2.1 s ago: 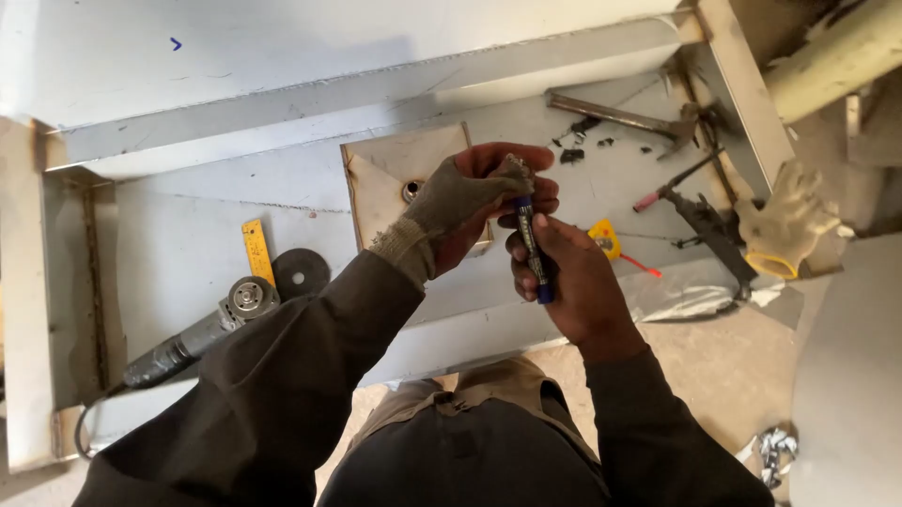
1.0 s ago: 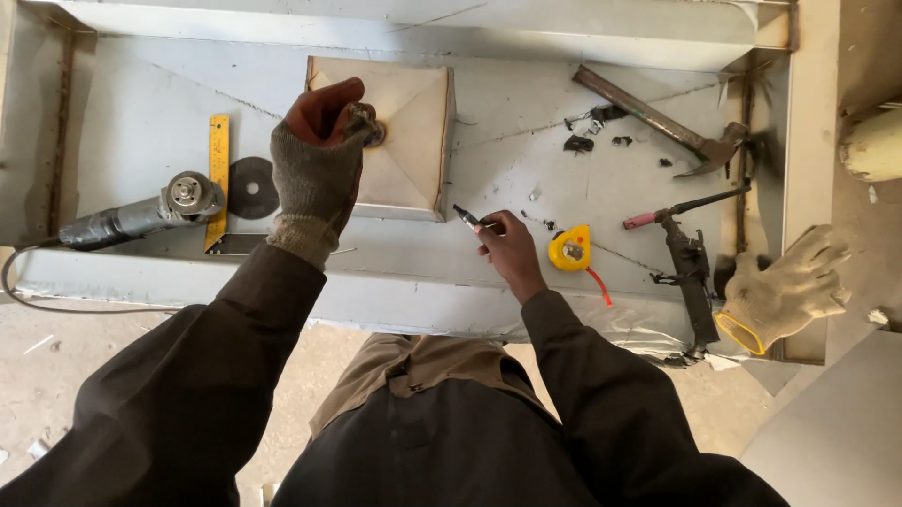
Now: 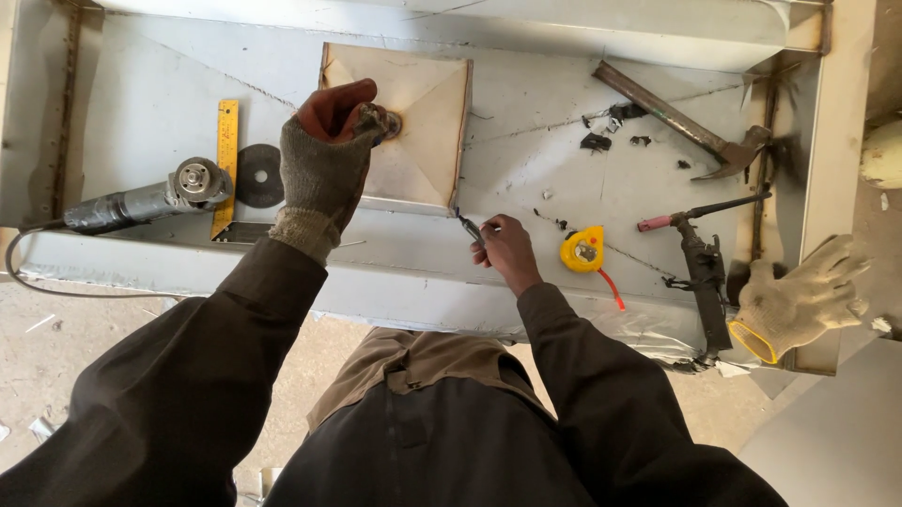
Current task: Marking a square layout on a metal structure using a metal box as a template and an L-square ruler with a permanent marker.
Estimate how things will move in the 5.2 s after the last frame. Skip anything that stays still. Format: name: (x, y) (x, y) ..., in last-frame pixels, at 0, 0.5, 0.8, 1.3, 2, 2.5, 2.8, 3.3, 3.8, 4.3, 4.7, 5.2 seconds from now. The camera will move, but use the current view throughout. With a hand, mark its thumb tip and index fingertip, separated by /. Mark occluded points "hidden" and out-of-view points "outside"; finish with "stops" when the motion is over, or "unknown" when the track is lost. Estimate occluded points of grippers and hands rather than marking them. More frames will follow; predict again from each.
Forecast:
blue permanent marker: (472, 230) (462, 234) (458, 228) (500, 201) (485, 117) (485, 119) (501, 89) (515, 50) (512, 58) (505, 63) (522, 57) outside
blue marker cap: hidden hidden hidden hidden hidden hidden hidden (458, 69) (483, 65) (483, 69) (436, 64) (372, 57)
left hand: (365, 117)/(365, 86) (366, 116)/(361, 87) (361, 119)/(361, 92) (361, 110)/(356, 90) (361, 87)/(349, 67) (373, 64)/(362, 43) (387, 57)/(376, 35) (470, 68)/(472, 42) (500, 58)/(496, 38) (501, 67)/(500, 40) (503, 61)/(500, 48) (393, 57)/(386, 19)
right hand: (485, 227)/(478, 234) (470, 232)/(466, 238) (466, 228)/(463, 232) (510, 198)/(506, 201) (490, 121)/(490, 119) (492, 123)/(491, 122) (510, 92)/(509, 89) (516, 39)/(510, 48) (516, 52)/(507, 58) (507, 60)/(499, 65) (525, 52)/(517, 52) (483, 3)/outside

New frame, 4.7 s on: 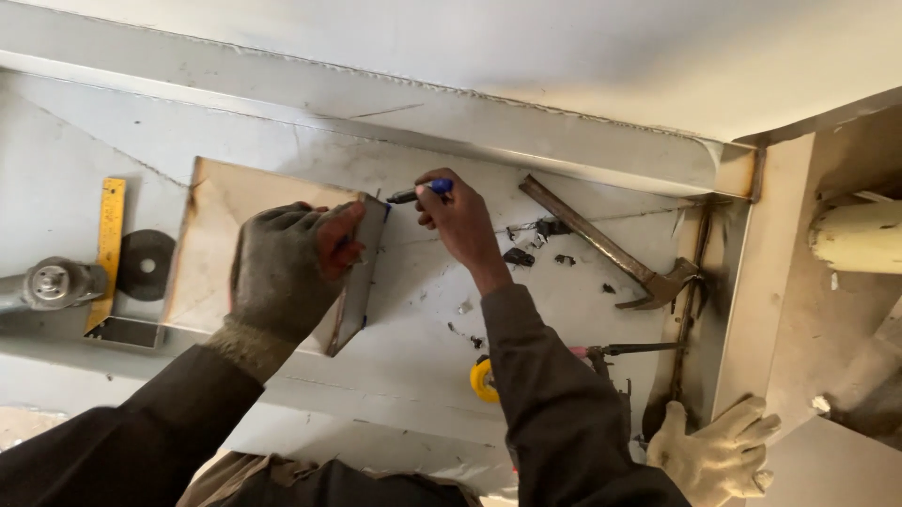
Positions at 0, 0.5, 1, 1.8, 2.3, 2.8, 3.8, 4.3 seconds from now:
blue permanent marker: (420, 192) (292, 203) (203, 359) (232, 325) (140, 341) (186, 309) (58, 193) (193, 125)
blue marker cap: (286, 234) (203, 229) hidden hidden hidden hidden hidden hidden
left hand: (366, 234)/(366, 217) (226, 233)/(217, 192) outside outside outside outside (21, 275)/(38, 228) (83, 265)/(129, 218)
right hand: (421, 190)/(416, 184) (302, 220)/(309, 187) (199, 371)/(208, 348) (234, 338)/(247, 325) (135, 365)/(142, 342) (168, 331)/(194, 310) (42, 197)/(74, 184) (197, 124)/(195, 115)

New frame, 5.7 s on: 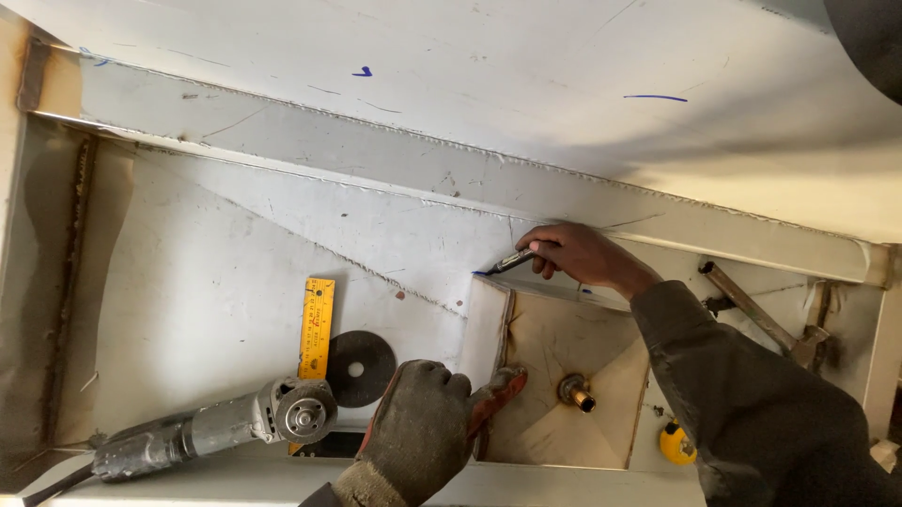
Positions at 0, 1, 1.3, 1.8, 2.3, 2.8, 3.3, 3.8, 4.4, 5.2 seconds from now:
blue permanent marker: (516, 259) (476, 264) (479, 261) (489, 252) (469, 263) (468, 244) (502, 368) (489, 434) (433, 462) (364, 394)
blue marker cap: hidden hidden hidden hidden hidden hidden (397, 275) (420, 310) (366, 341) (315, 335)
left hand: (470, 415)/(526, 375) (350, 393)/(355, 353) (345, 392)/(351, 356) (348, 389)/(353, 356) (350, 387)/(353, 359) (354, 384)/(358, 353) (331, 341)/(363, 329) (357, 494)/(345, 470) outside outside
right hand: (534, 246)/(519, 254) (446, 271)/(451, 273) (457, 265)/(460, 266) (470, 257)/(469, 256) (440, 275)/(454, 278) (439, 260)/(432, 258) outside/(484, 467) outside outside outside

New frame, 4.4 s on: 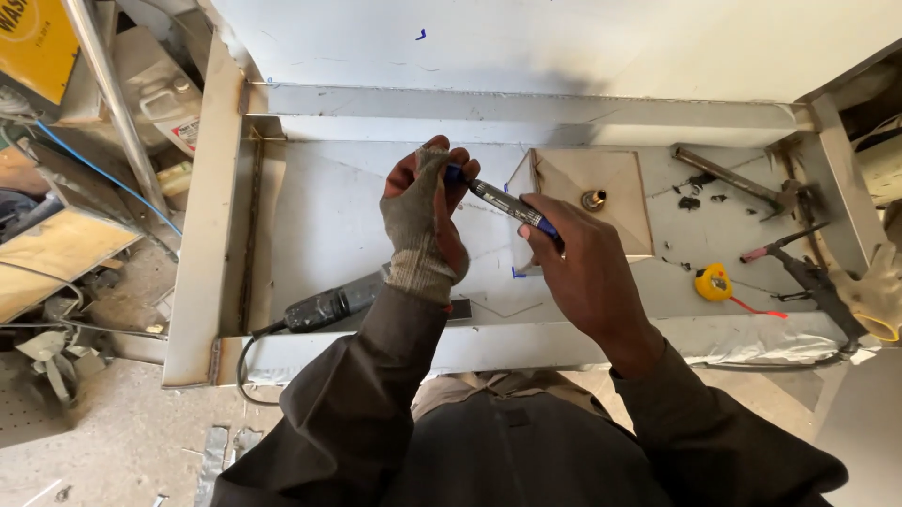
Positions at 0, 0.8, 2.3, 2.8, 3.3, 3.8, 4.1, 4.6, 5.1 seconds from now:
blue permanent marker: (513, 207) (460, 204) (256, 271) stops
blue marker cap: (454, 175) (425, 172) (258, 246) stops
square metal box with pipe fitting: (585, 206) (585, 206) (577, 211) (654, 192) (765, 169) (797, 179) (773, 197) stops
short thin metal wire: hidden hidden hidden hidden (647, 190) (647, 190) (593, 186) (502, 179) (412, 173)
left hand: (444, 147)/(431, 151) (402, 142)/(396, 144) (543, 189)/(537, 194) (698, 163)/(624, 173) (784, 140)/(760, 138) (829, 157)/(808, 165) (680, 163)/(678, 166) (598, 219)/(601, 220) (392, 186)/(384, 176)
right hand: (530, 226)/(524, 197) (461, 195)/(459, 218) (692, 232)/(676, 226) (796, 253)/(785, 244) (862, 332)/(848, 322) (865, 345)/(852, 338) (786, 296)/(769, 291) (762, 441)/(750, 434) (634, 367)/(618, 362)

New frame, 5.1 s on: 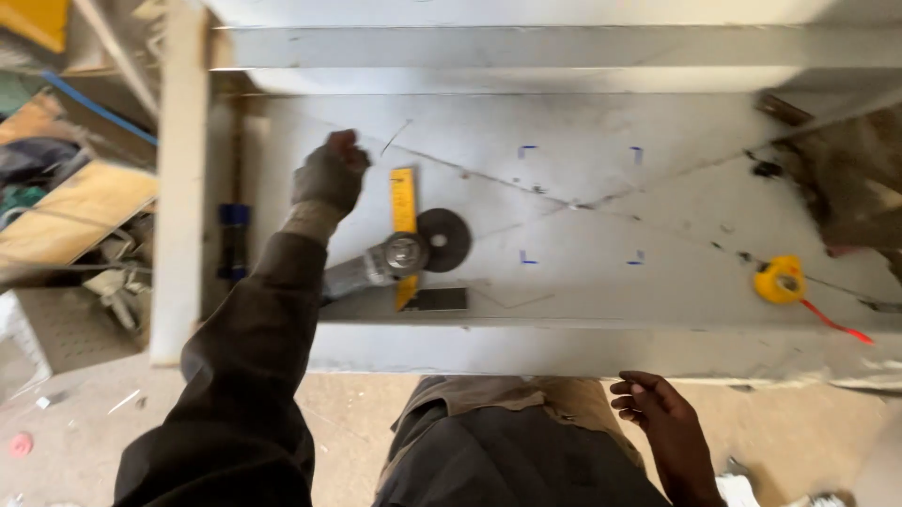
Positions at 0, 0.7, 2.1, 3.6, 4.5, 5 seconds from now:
blue permanent marker: (238, 242) (241, 210) (544, 230) (467, 265) (595, 252) (536, 280)
blue marker cap: (240, 214) (243, 201) (441, 99) hidden hidden hidden
yellow L-square ruler: (404, 230) (404, 230) (404, 230) (410, 256) (590, 183) (519, 207)
short thin metal wire: (396, 137) (369, 138) stops
left hand: (365, 157)/(361, 143) (289, 222)/(262, 202) (434, 78)/(433, 65) (389, 162)/(396, 153) (505, 183)/(500, 169) (510, 212)/(518, 166)
right hand: (642, 391)/(625, 380) (580, 353)/(567, 348) (518, 240)/(521, 245) (460, 284)/(471, 270) (584, 267)/(592, 262) (523, 277)/(535, 280)

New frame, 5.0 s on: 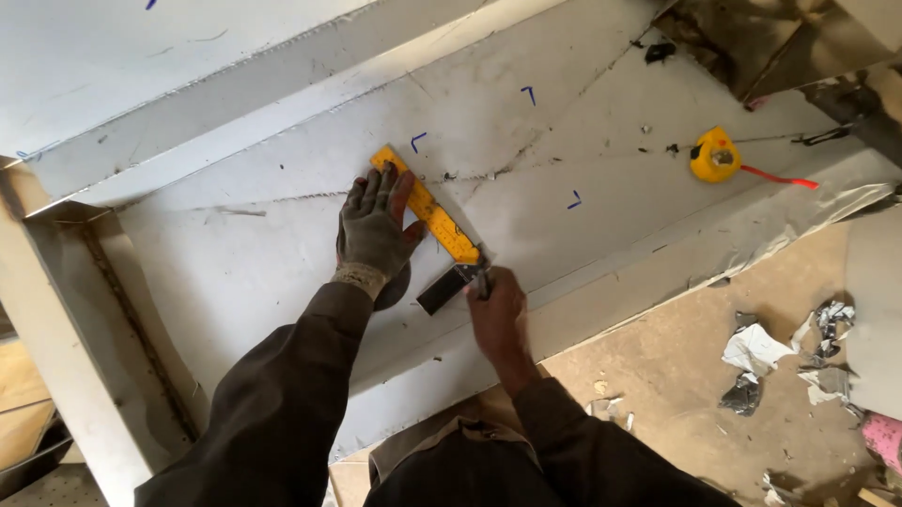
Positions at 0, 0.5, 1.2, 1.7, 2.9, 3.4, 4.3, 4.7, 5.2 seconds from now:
blue permanent marker: (482, 273) (468, 267) (461, 272) (446, 278) (454, 174) (471, 192) (481, 225) (483, 198) (447, 157)
left hand: (422, 221)/(406, 170) (423, 221)/(419, 169) (426, 220)/(426, 170) (427, 222)/(428, 171) (427, 218)/(423, 170) (428, 219)/(422, 170) (426, 219)/(422, 170) (425, 219)/(421, 170) (423, 218)/(413, 162)
right hand: (466, 282)/(479, 278) (453, 283)/(473, 264) (457, 288)/(460, 277) (447, 300)/(453, 288) (465, 191)/(465, 176) (473, 225)/(476, 214) (480, 256)/(481, 242) (474, 225)/(481, 217) (467, 175)/(458, 155)

